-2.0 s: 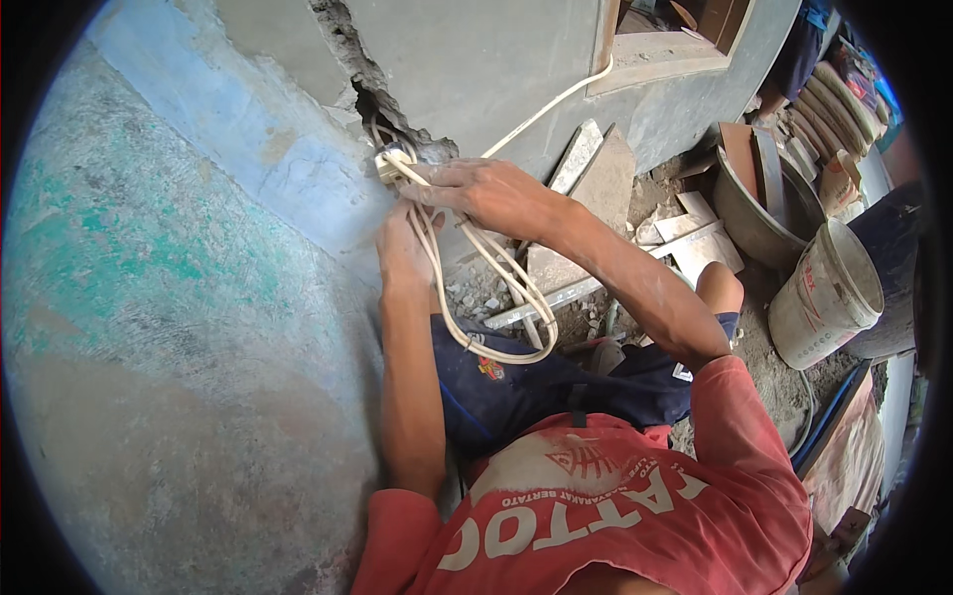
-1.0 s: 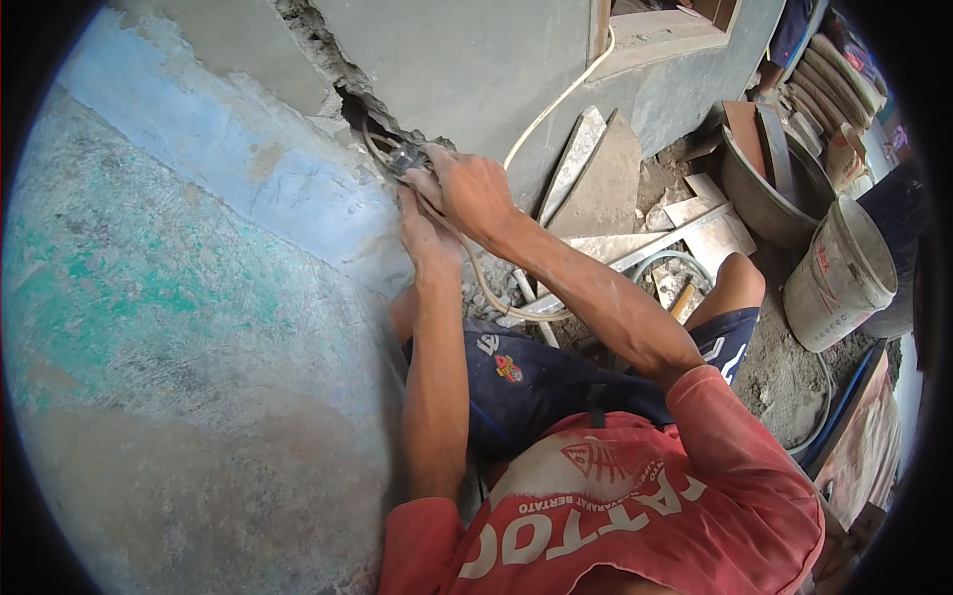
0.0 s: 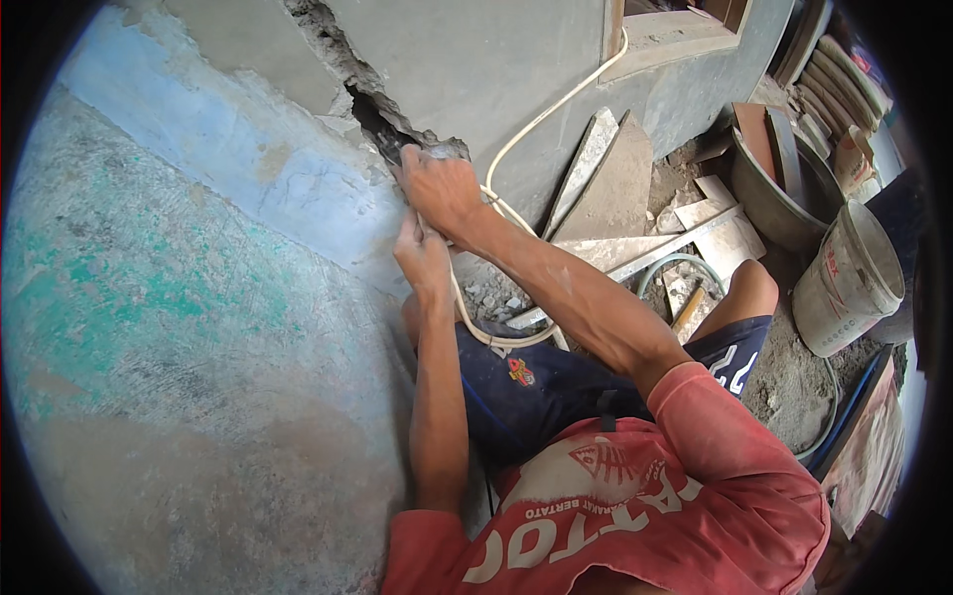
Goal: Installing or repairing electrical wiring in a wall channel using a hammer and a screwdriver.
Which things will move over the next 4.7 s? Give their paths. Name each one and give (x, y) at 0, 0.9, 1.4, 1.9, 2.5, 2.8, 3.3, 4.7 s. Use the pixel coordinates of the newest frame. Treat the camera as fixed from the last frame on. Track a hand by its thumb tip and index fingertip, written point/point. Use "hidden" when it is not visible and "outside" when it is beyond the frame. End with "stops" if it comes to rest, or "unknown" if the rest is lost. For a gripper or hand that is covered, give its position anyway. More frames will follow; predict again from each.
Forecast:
cream electrical cable with black plug: (459, 297) (470, 307) (450, 300) (449, 303) (475, 324) (475, 331) (477, 334) (531, 261)
left hand: (428, 216)/(427, 195) (424, 211)/(425, 196) (433, 213)/(434, 199) (433, 217)/(426, 199) (441, 221)/(430, 200) (441, 217)/(429, 196) (450, 220)/(438, 201) (448, 224)/(430, 203)
right hand: (412, 172)/(420, 164) (413, 179)/(414, 169) (411, 176)/(411, 158) (405, 179)/(406, 168) (432, 174)/(410, 148) (428, 170)/(427, 155) (430, 175)/(421, 155) (423, 170)/(409, 150)

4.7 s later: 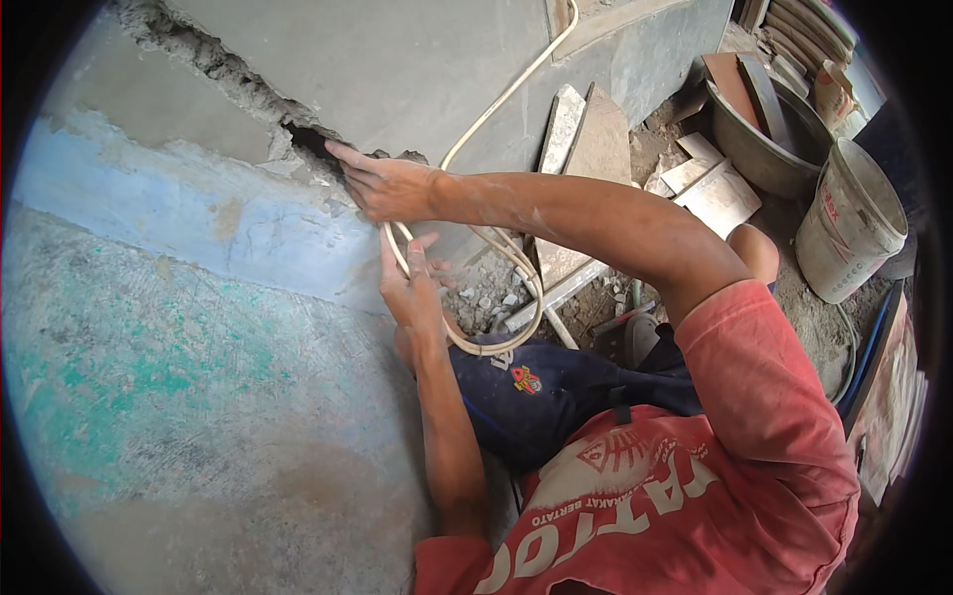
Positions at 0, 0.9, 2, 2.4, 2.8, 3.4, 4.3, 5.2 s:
cream electrical cable with black plug: (514, 260) (403, 242) (543, 237) stops
claw hammer with wooden handle: (676, 283) (676, 283) (692, 264) (705, 233) (745, 183) (641, 272) (466, 232) (571, 306)
flat screwdriver with black and red handle: (621, 320) (621, 320) (619, 318) (619, 324) (543, 312) (380, 187) (361, 179) (377, 184)
left hand: (417, 244)/(396, 224) (422, 252)/(401, 232) (595, 327)/(597, 317) (609, 336)/(606, 325) (548, 330)/(551, 307) (361, 187)/(383, 177) (347, 192)/(365, 179) (363, 191)/(381, 175)
right hand: (383, 192)/(365, 174) (465, 223)/(433, 196) (683, 270)/(692, 274) (696, 225)/(701, 234) (732, 173)/(717, 201) (590, 305)/(602, 307) (468, 272)/(471, 258) (511, 314)/(507, 298)

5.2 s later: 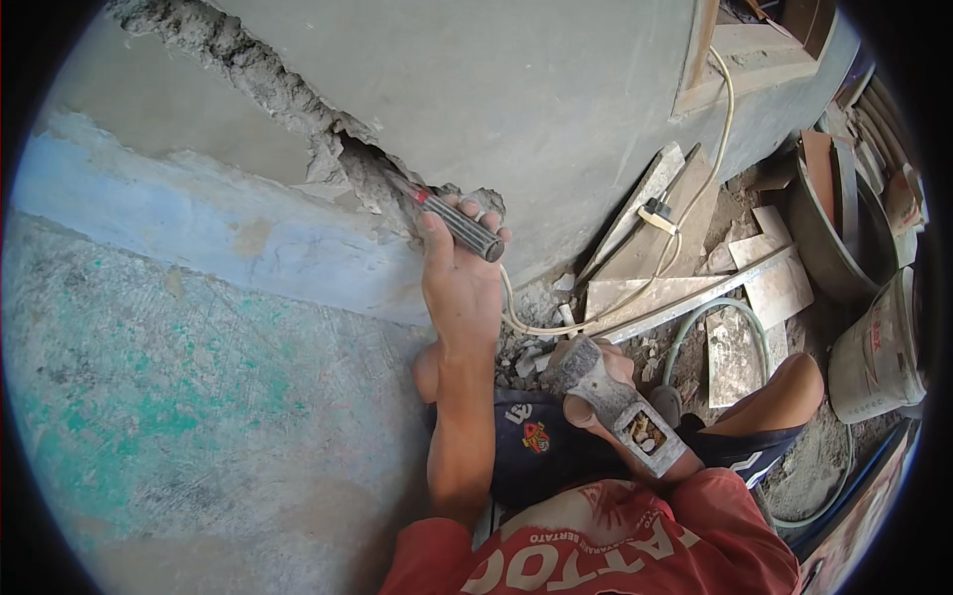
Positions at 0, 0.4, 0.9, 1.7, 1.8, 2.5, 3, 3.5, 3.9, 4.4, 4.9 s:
cream electrical cable with black plug: (588, 323) (588, 323) (588, 323) (588, 323) (588, 323) (588, 323) (588, 323) (588, 323) (588, 323) (639, 369) (508, 366)
claw hammer with wooden handle: (614, 402) (532, 284) (582, 337) (554, 365) (578, 380) (674, 361) (515, 281) (739, 323) (721, 342) stops
flat screwdriver with black and red handle: (444, 214) (429, 200) (481, 227) (440, 212) (464, 245) (461, 241) (414, 205) (609, 373) (648, 381) stops
left hand: (425, 215)/(450, 199) (410, 212)/(437, 191) (452, 241)/(483, 222) (424, 226)/(442, 207) (450, 257)/(475, 241) (451, 244)/(477, 228) (404, 208)/(428, 192) (615, 385)/(612, 383) (656, 391)/(647, 377) (534, 318)/(523, 304) (443, 262)/(487, 236)
right hand: (553, 394)/(553, 374) (526, 332)/(535, 326) (541, 344)/(548, 337) (533, 359)/(547, 341) (555, 378)/(569, 363) (650, 384)/(634, 369) (523, 327)/(524, 313) (720, 330)/(717, 333) (714, 276)/(720, 278) (660, 300)/(661, 309) (495, 300)/(503, 276)

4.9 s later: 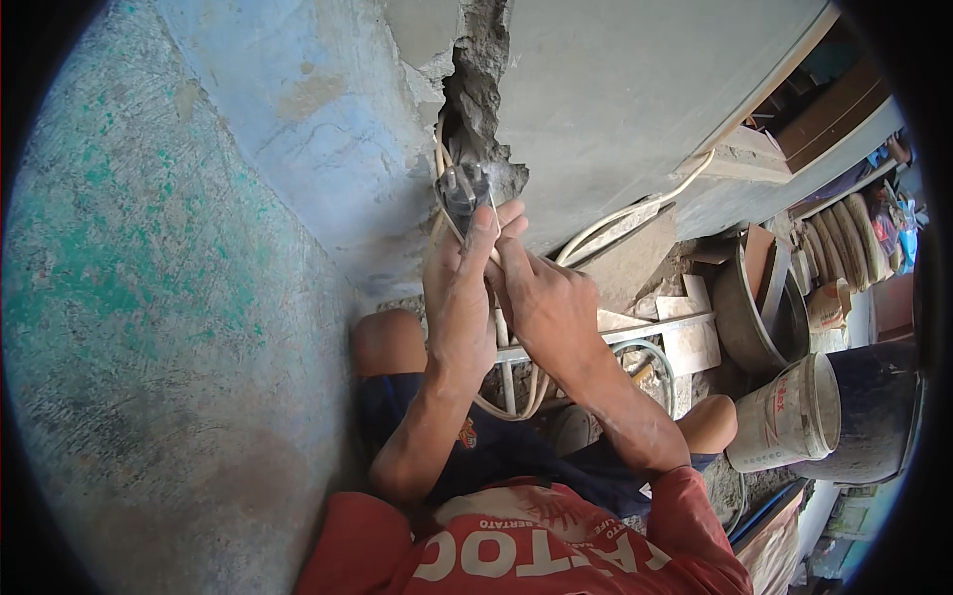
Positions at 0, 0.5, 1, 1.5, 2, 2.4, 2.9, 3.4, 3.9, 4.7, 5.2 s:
left hand: (476, 215)/(507, 209) (462, 161)/(495, 169) (428, 182)/(458, 167) (440, 196)/(465, 174) (440, 191)/(473, 173) (429, 188)/(469, 170) (421, 204)/(468, 185) (416, 197)/(471, 177) (413, 197)/(471, 164) (413, 186)/(470, 154) (401, 191)/(496, 164)
right hand: (496, 270)/(510, 250) (475, 208)/(486, 202) (441, 180)/(457, 180) (453, 182)/(468, 182) (456, 186)/(465, 155) (440, 176)/(455, 157) (447, 180)/(458, 166) (438, 178)/(462, 161) (444, 165)/(455, 153) (436, 167)/(456, 137) (432, 175)/(450, 129)

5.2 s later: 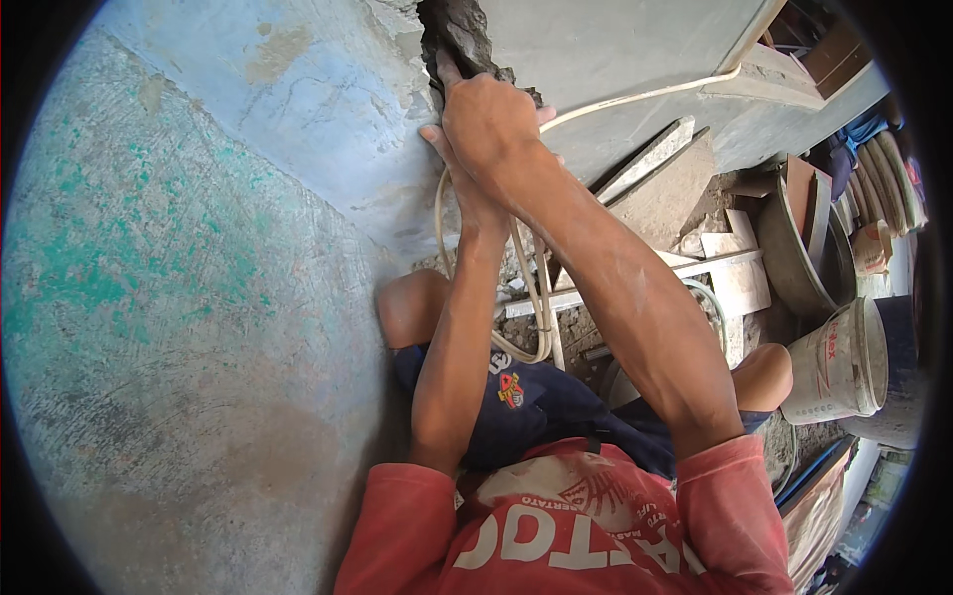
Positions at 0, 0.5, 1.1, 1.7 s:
cream electrical cable with black plug: (530, 275) (545, 281) (486, 177) (464, 129)
left hand: (413, 136)/(512, 95) (435, 123)/(476, 90) (466, 166)/(494, 166) (474, 131)/(481, 134)
right hand: (445, 114)/(457, 66) (448, 137)/(494, 106) (539, 139)/(536, 117) (731, 26)/(738, 41)

